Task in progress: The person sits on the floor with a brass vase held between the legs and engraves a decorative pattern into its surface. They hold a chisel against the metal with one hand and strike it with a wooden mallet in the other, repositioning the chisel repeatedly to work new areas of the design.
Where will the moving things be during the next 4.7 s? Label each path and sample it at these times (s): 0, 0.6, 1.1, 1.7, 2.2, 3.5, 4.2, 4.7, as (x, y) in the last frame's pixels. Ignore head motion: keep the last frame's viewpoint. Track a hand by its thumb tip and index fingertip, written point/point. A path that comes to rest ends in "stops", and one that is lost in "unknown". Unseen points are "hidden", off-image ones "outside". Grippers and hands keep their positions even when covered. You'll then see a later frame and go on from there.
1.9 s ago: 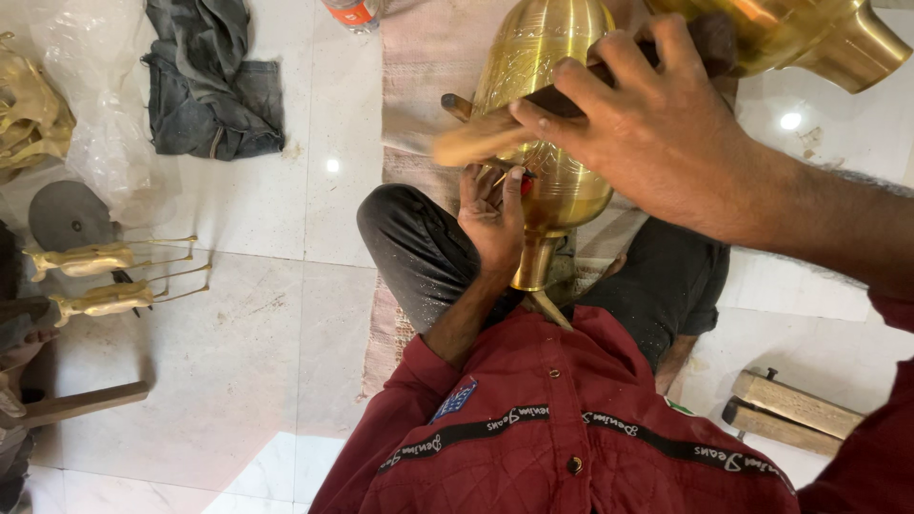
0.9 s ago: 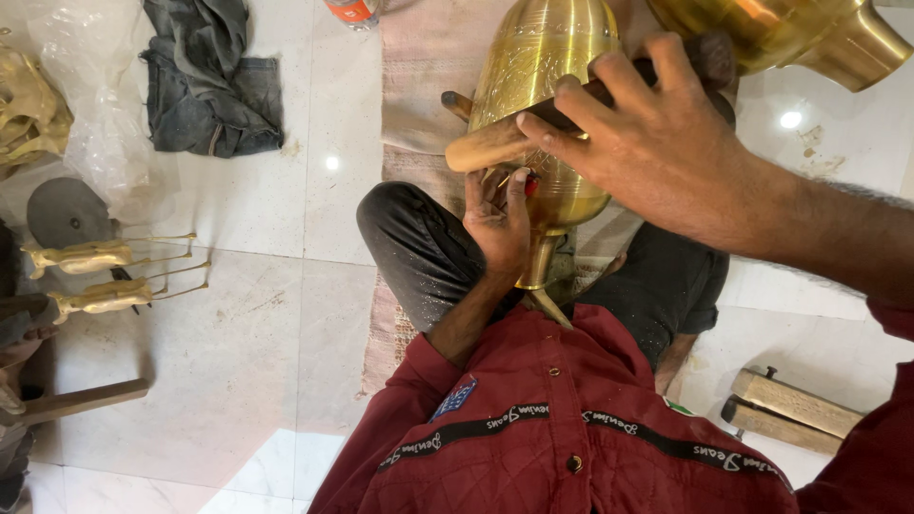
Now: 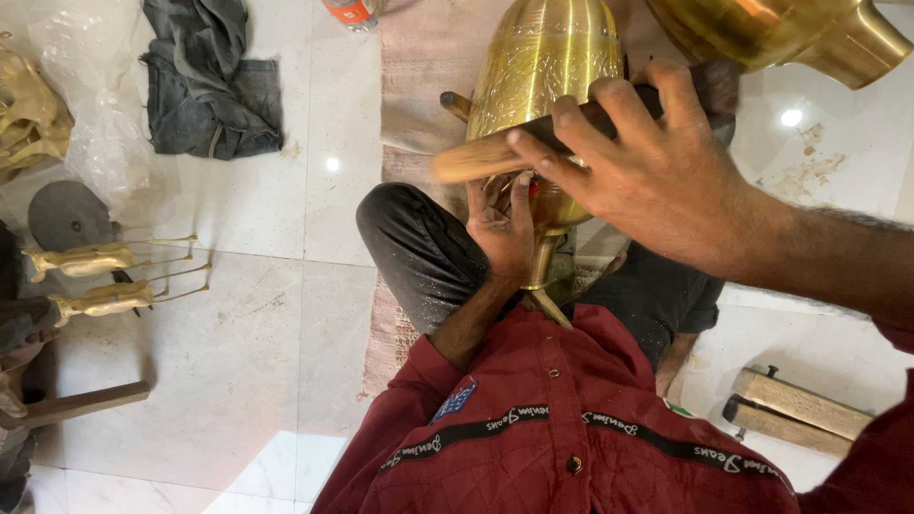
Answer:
wooden mallet stick: (586, 128) (615, 137) (664, 143) (632, 170) (667, 160) (727, 108) (666, 114) (655, 64)
small engraving chisel: (514, 181) (517, 186) (412, 109) (442, 139) (522, 149) (577, 146) (568, 135) (533, 148)
left hand: (522, 180)/(488, 156) (521, 184)/(499, 161) (420, 109)/(417, 92) (445, 138)/(452, 141) (535, 147)/(543, 136) (567, 161)/(595, 129) (552, 154)/(571, 120) (536, 163)/(531, 123)
right hand: (571, 169)/(527, 135) (606, 181)/(563, 144) (647, 189)/(659, 159) (610, 170)/(607, 164) (661, 220)/(687, 165) (718, 173)/(751, 118) (698, 156)/(695, 99) (699, 113)/(686, 53)

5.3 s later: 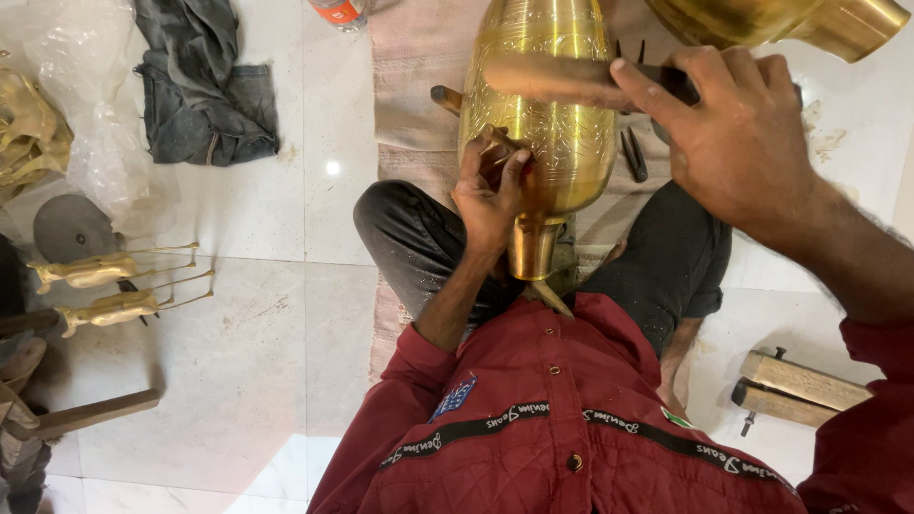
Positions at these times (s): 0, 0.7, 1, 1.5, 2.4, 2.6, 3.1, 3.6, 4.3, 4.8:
wooden mallet stick: (640, 87) (609, 83) (635, 87) (683, 96) (697, 146) (710, 151) (646, 174) (665, 134) (687, 135) (703, 124)
small engraving chisel: (508, 148) (510, 154) (523, 146) (567, 135) (584, 138) (582, 135) (571, 139) stops
left hand: (523, 156)/(498, 128) (527, 162)/(506, 140) (533, 156)/(525, 126) (557, 155)/(577, 113) (573, 152)/(601, 119) (569, 151)/(597, 112) (556, 150)/(588, 119) (553, 148)/(586, 120) (553, 151)/(583, 119) (551, 152)/(580, 128)
right hand: (676, 112)/(625, 80) (631, 105)/(577, 80) (663, 120)/(604, 80) (709, 169)/(693, 114) (692, 200)/(707, 145) (700, 196)/(711, 134) (682, 220)/(685, 167) (693, 192)/(709, 134) (692, 192)/(722, 139) (683, 197)/(707, 148)

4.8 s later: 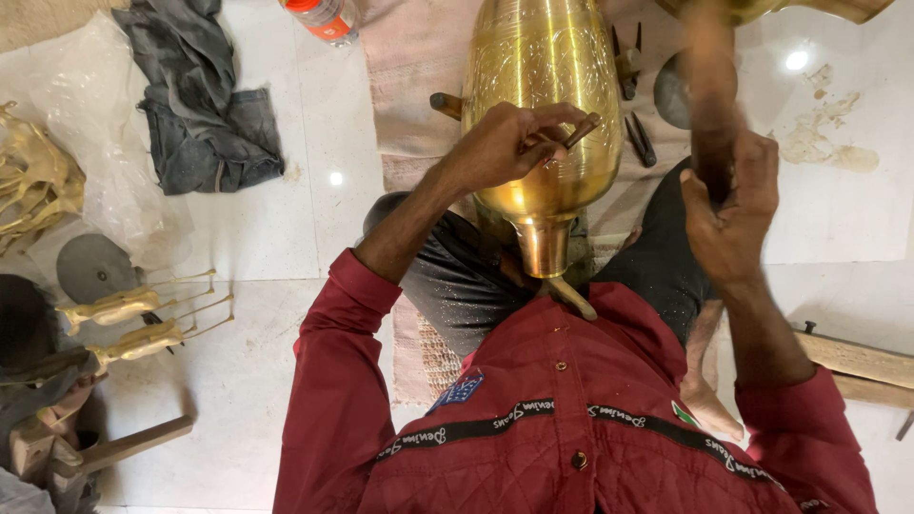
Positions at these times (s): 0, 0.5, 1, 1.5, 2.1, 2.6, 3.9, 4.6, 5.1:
wooden mallet stick: (710, 103) (706, 115) (649, 148) (658, 154) (639, 139) (684, 161) (667, 178) (665, 209) (669, 207)
small engraving chisel: (574, 137) (577, 138) (574, 144) (410, 110) (443, 115) (584, 115) (615, 146) (612, 173) (620, 159)
left hand: (555, 146)/(583, 118) (559, 152)/(591, 117) (556, 148)/(579, 133) (416, 107)/(398, 88) (449, 119)/(441, 105) (577, 135)/(593, 95) (592, 153)/(635, 135) (585, 174)/(617, 177) (598, 162)/(627, 164)
right hand: (695, 178)/(716, 127) (685, 186)/(706, 135) (687, 199)/(707, 142) (624, 181)/(633, 171) (617, 137)/(612, 131) (651, 216)/(678, 173) (655, 231)/(703, 185) (641, 246)/(691, 212) (638, 249)/(683, 210)

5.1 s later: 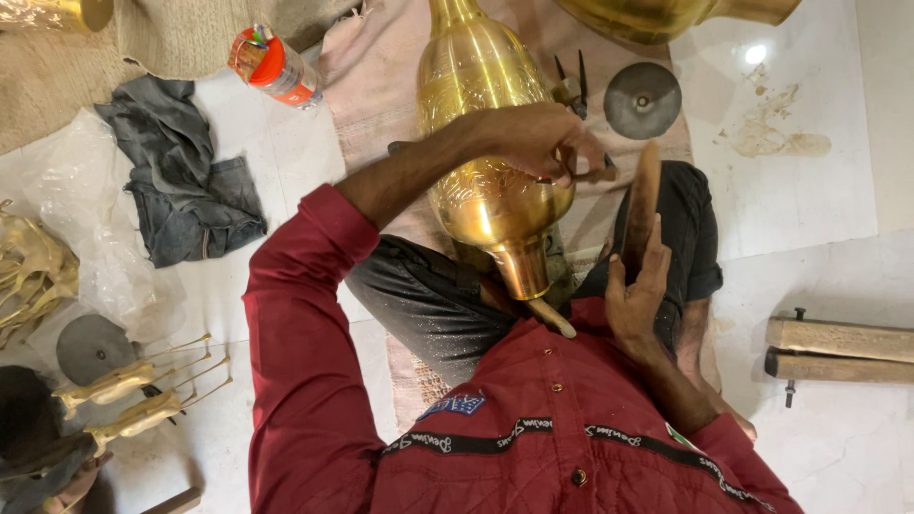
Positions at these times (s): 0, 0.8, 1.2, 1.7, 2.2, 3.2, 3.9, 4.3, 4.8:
wooden mallet stick: (641, 214) (626, 192) (651, 202) (622, 224) (607, 214) (623, 160) (599, 103) (577, 79) (628, 102)
small engraving chisel: (586, 176) (567, 162) (574, 175) (571, 199) (571, 195) (561, 159) (524, 133) (504, 145) (491, 159)
left hand: (565, 181)/(592, 180) (552, 181)/(580, 154) (553, 184)/(583, 170) (550, 198)/(572, 199) (552, 194)/(574, 194) (543, 163)/(570, 147) (520, 160)/(521, 125) (509, 165)/(499, 130) (503, 165)/(489, 146)
right hand: (619, 258)/(655, 216) (628, 246)/(647, 192) (622, 245)/(650, 196) (617, 256)/(652, 229) (605, 264)/(623, 213) (651, 212)/(666, 155) (657, 132)/(618, 77) (639, 115)/(583, 78) (652, 124)/(602, 84)

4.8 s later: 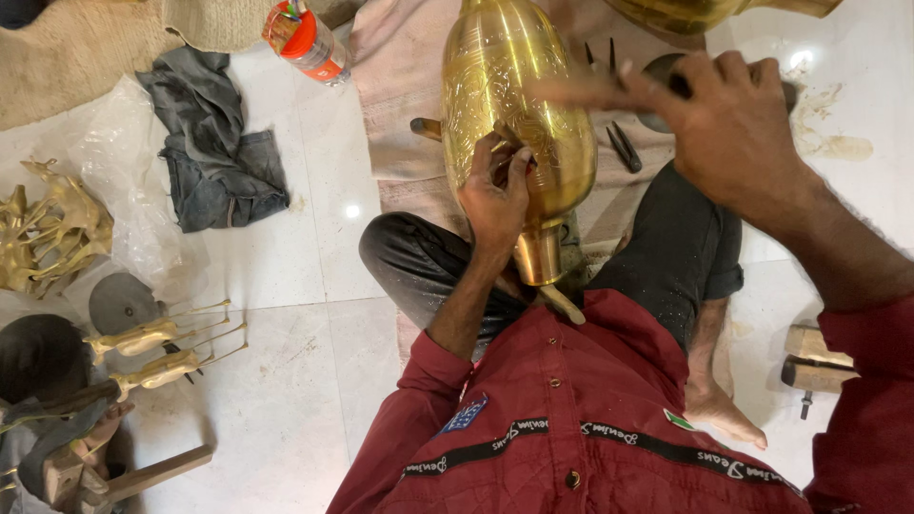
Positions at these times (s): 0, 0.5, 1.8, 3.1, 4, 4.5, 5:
wooden mallet stick: (657, 91) (640, 89) (709, 145) (624, 208) (652, 213) (685, 241) (648, 188)
small engraving chisel: (513, 144) (514, 144) (582, 139) (588, 158) (594, 183) (591, 195) (587, 168)
left hand: (525, 152)/(512, 131) (527, 154)/(509, 130) (568, 152)/(605, 121) (565, 165)/(605, 141) (571, 183)/(599, 182) (570, 186)/(595, 189) (566, 170)/(597, 158)
right hand: (680, 116)/(631, 72) (666, 109)/(610, 76) (665, 209)/(703, 154) (624, 260)/(641, 210) (636, 252)/(674, 220) (640, 247)/(679, 226) (652, 239)/(681, 193)

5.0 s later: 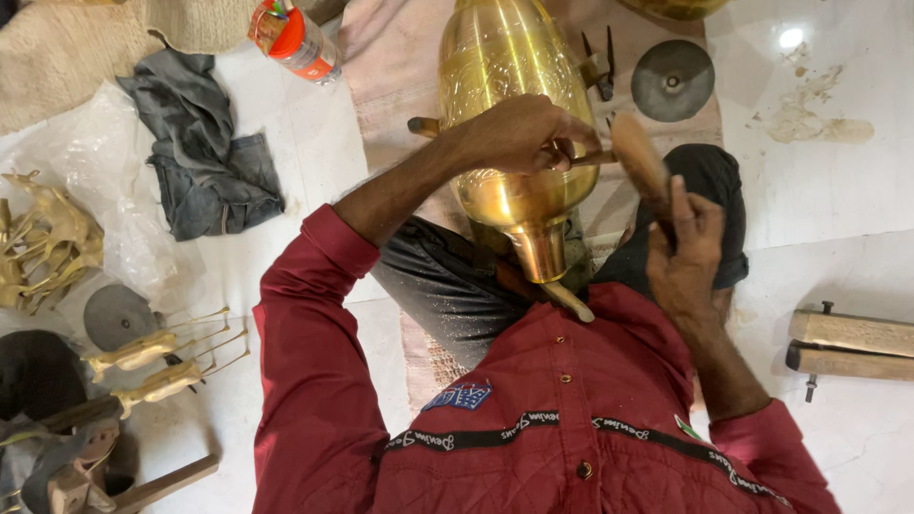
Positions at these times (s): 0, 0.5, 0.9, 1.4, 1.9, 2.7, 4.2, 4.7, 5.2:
wooden mallet stick: (650, 178) (711, 143) (690, 163) (658, 176) (674, 180) (643, 192) (625, 133) (630, 113) (616, 97)
small engraving chisel: (587, 160) (577, 138) (577, 144) (577, 151) (574, 158) (569, 171) (400, 151) (472, 162) (481, 157)
left hand: (566, 162)/(597, 150) (553, 145)/(583, 128) (550, 148)/(586, 130) (552, 151)/(583, 138) (551, 162)/(581, 143) (553, 162)/(581, 151) (401, 138)/(394, 135) (484, 168)/(467, 153) (498, 164)/(471, 141)
right hand: (654, 229)/(683, 183) (688, 206)/(714, 147) (678, 219)/(704, 160) (675, 225)/(705, 171) (671, 230)/(697, 177) (666, 241)/(699, 195) (602, 153)/(602, 132) (655, 173)/(663, 110) (640, 107)/(597, 83)

